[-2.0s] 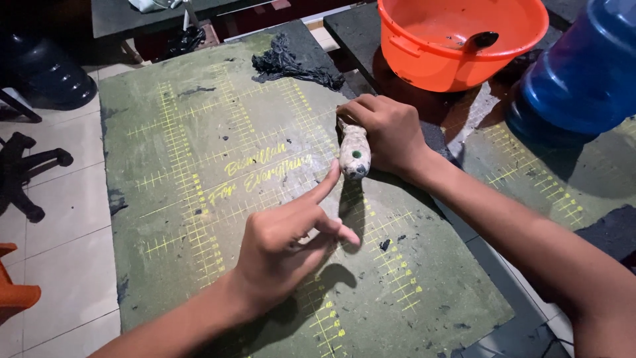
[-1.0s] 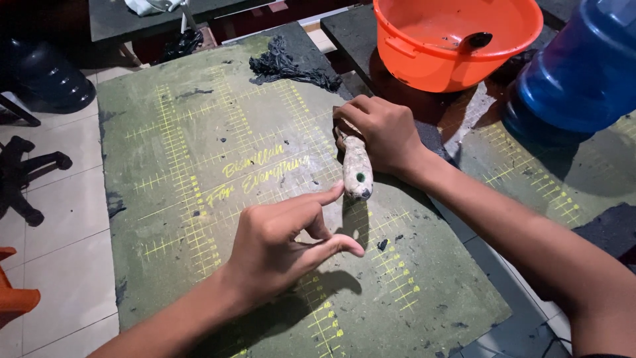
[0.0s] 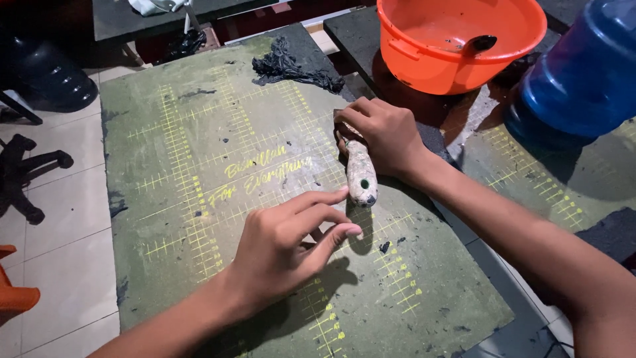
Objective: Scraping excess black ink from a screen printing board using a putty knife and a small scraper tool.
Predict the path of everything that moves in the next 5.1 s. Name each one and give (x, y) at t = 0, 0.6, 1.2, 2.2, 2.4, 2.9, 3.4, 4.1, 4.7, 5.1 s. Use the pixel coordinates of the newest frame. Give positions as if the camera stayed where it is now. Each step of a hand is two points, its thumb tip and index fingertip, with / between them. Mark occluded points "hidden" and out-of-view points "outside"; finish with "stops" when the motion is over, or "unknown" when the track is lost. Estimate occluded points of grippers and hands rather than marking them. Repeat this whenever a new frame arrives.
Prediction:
putty knife with whitish handle: (357, 157) (357, 158) (401, 111) (366, 176) (362, 179) (351, 205) (340, 220) (338, 218) (349, 173) (386, 104)
left hand: (350, 226)/(346, 228) (323, 208)/(337, 198) (315, 198)/(292, 130) (328, 194)/(295, 138) (321, 195)/(308, 145) (355, 233)/(340, 178) (382, 278)/(359, 203) (368, 248)/(361, 206) (377, 271)/(361, 188) (367, 257)/(364, 186)
right hand: (338, 135)/(339, 121) (335, 136)/(339, 121) (363, 86)/(361, 77) (341, 142)/(323, 129) (332, 150)/(318, 134) (326, 165)/(314, 151) (318, 174)/(318, 167) (321, 171)/(318, 168) (344, 144)/(338, 132) (360, 111)/(352, 101)

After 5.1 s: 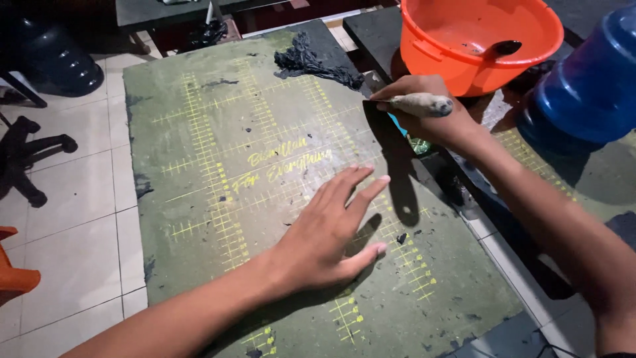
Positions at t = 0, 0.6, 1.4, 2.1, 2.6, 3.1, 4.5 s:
putty knife with whitish handle: (405, 103) (382, 111) (357, 130) (358, 128) (356, 131) (394, 131) (367, 78)
left hand: (385, 247)/(386, 180) (387, 245)/(391, 182) (382, 225)/(339, 129) (391, 246)/(352, 140) (383, 241)/(380, 164) (384, 243)/(384, 167) (379, 239)/(377, 175)
right hand: (380, 109)/(372, 99) (379, 118)/(366, 96) (366, 114)/(361, 104) (365, 110)/(361, 102) (364, 110)/(363, 102) (396, 132)/(364, 117) (375, 101)/(384, 97)

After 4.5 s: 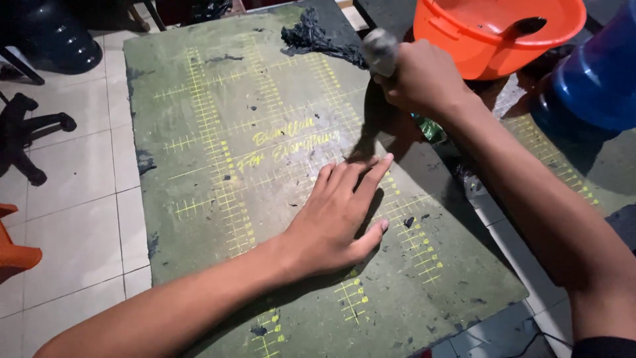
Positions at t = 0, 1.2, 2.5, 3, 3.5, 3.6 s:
putty knife with whitish handle: (379, 58) (334, 94) (267, 31) (253, 44) (293, 12) (267, 22)
left hand: (388, 222)/(389, 157) (384, 224)/(388, 164) (390, 230)/(383, 193) (395, 234)/(392, 208) (390, 237)/(400, 214) (394, 237)/(399, 214)
right hand: (386, 83)/(395, 78) (366, 90)/(371, 103) (292, 49)/(298, 45) (287, 54)/(288, 60) (307, 41)/(307, 18) (298, 52)/(301, 43)

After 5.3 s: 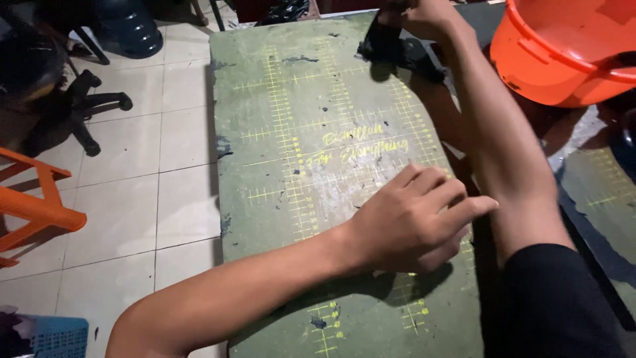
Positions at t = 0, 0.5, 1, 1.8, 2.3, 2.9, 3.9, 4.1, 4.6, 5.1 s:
putty knife with whitish handle: (390, 18) (407, 1) outside (429, 2) outside outside outside outside outside outside
left hand: (460, 227)/(488, 202) (464, 230)/(493, 206) (465, 232)/(493, 208) (455, 237)/(485, 200) (448, 205)/(468, 175) (451, 202)/(466, 184) (447, 205)/(461, 186) (446, 206)/(460, 187) (443, 211)/(459, 189) (444, 211)/(458, 192)
right hand: (391, 23)/(390, 7) outside outside outside (431, 3)/outside outside (443, 9)/outside (444, 17)/outside (454, 15)/outside (451, 25)/outside

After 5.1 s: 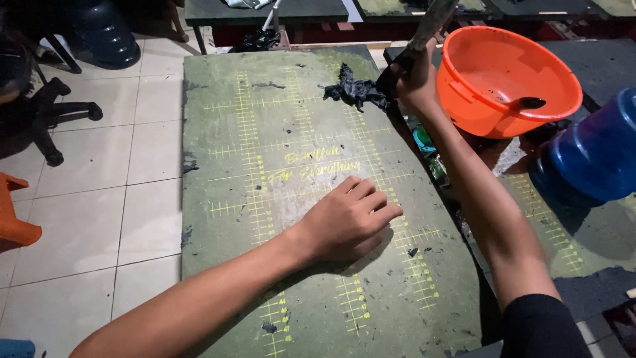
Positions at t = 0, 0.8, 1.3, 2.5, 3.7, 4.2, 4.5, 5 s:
putty knife with whitish handle: (415, 46) (407, 45) (400, 43) (398, 26) (386, 42) (401, 29) (393, 39) (397, 46)
right hand: (400, 68)/(414, 41) (389, 70)/(404, 43) (384, 67)/(399, 43) (380, 43)/(406, 23) (373, 67)/(383, 47) (382, 53)/(396, 31) (380, 60)/(390, 38) (382, 69)/(394, 50)

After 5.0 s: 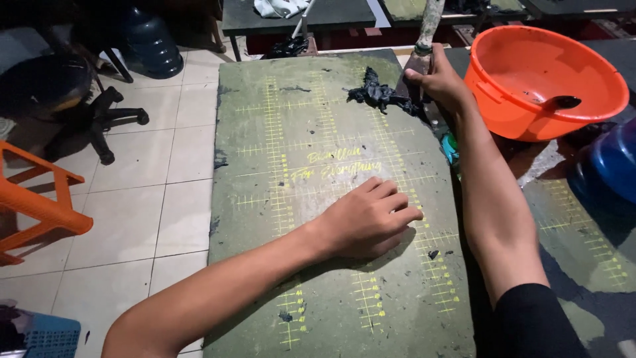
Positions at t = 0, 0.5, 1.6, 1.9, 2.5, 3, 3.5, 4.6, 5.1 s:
putty knife with whitish handle: (422, 49) (432, 42) (367, 34) (359, 46) (339, 34) (335, 38) (331, 48) (414, 44) (405, 59)
clump of black ink scrapings: (378, 93) (378, 93) (373, 95) (380, 100) (368, 96) (362, 96) (374, 96) stops
left hand: (402, 229)/(413, 216) (404, 229)/(410, 219) (406, 230)/(403, 220) (409, 229)/(400, 222) (405, 228)/(400, 220) (403, 238)/(401, 220) (400, 226)/(401, 220) (413, 240)/(411, 219) (414, 240)/(413, 219)
right hand: (406, 71)/(419, 52) (421, 40)/(446, 24) (361, 59)/(368, 30) (360, 72)/(358, 38) (328, 44)/(345, 32) (321, 45)/(331, 10) (323, 67)/(330, 52) (402, 41)/(407, 47) (383, 65)/(397, 76)

